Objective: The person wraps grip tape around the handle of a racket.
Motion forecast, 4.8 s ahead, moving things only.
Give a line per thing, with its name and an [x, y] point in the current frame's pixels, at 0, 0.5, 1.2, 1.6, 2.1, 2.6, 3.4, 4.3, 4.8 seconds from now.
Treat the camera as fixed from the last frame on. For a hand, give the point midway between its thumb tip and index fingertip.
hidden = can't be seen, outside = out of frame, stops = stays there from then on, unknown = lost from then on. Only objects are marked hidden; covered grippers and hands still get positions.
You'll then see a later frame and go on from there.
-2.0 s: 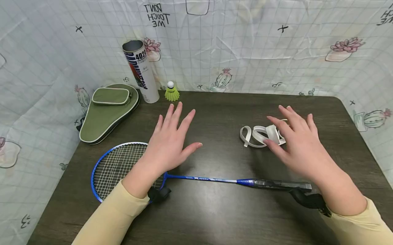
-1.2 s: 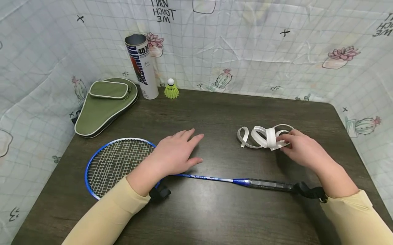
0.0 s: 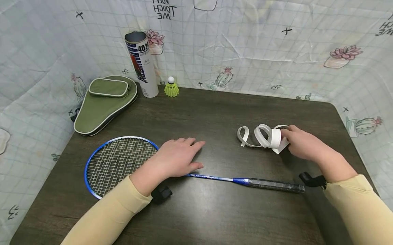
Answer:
blue badminton racket: [194, 176] [194, 176] [194, 176] [194, 176] [194, 177] [194, 176] [188, 161] [154, 126] [164, 115]
white grip tape: [265, 137] [267, 137] [269, 136] [269, 135] [271, 131] [282, 137] [282, 143] [297, 143] [318, 135]
left hand: [210, 154] [212, 158] [220, 169] [215, 175] [221, 177] [221, 175] [214, 169] [200, 136] [207, 122]
right hand: [291, 142] [294, 143] [293, 142] [296, 139] [306, 122] [303, 118] [317, 121] [321, 115] [329, 112]

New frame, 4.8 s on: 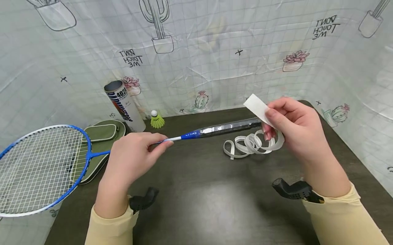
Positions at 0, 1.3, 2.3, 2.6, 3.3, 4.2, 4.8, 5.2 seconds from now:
blue badminton racket: [141, 145] [130, 137] [133, 140] [133, 141] [135, 150] [134, 161] [137, 160] [138, 159]
white grip tape: [259, 138] [208, 134] [208, 137] [209, 137] [208, 148] [205, 154] [209, 153] [209, 157]
left hand: [177, 144] [170, 134] [176, 129] [189, 122] [197, 137] [197, 146] [201, 144] [202, 148]
right hand: [272, 115] [205, 117] [210, 120] [213, 120] [211, 135] [209, 144] [212, 150] [212, 148]

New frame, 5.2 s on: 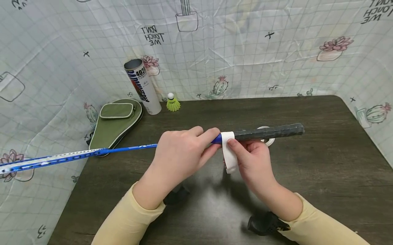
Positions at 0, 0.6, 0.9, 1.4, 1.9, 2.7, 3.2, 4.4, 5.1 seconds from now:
blue badminton racket: [157, 145] [152, 149] [153, 151] [155, 154] [154, 153] [162, 143] [158, 147] [154, 151] [156, 154]
white grip tape: [229, 150] [223, 143] [223, 143] [225, 142] [225, 143] [232, 139] [229, 138] [225, 139] [228, 142]
left hand: [223, 139] [217, 138] [219, 138] [221, 141] [217, 148] [227, 138] [226, 133] [225, 139] [221, 150]
right hand: [233, 140] [229, 148] [229, 147] [230, 147] [228, 147] [232, 143] [233, 145] [232, 146] [233, 141]

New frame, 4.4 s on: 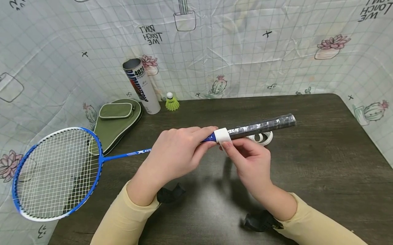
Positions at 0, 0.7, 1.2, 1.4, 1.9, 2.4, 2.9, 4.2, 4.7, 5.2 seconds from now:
blue badminton racket: [153, 150] [155, 152] [167, 136] [165, 135] [156, 133] [158, 137] [156, 138] [153, 137] stops
white grip tape: [223, 137] [226, 140] [241, 135] [240, 133] [236, 129] [237, 129] [236, 130] stops
left hand: [223, 138] [220, 148] [186, 134] [180, 133] [174, 132] [175, 135] [176, 136] [174, 135] stops
right hand: [230, 144] [231, 139] [245, 134] [244, 134] [240, 141] stops

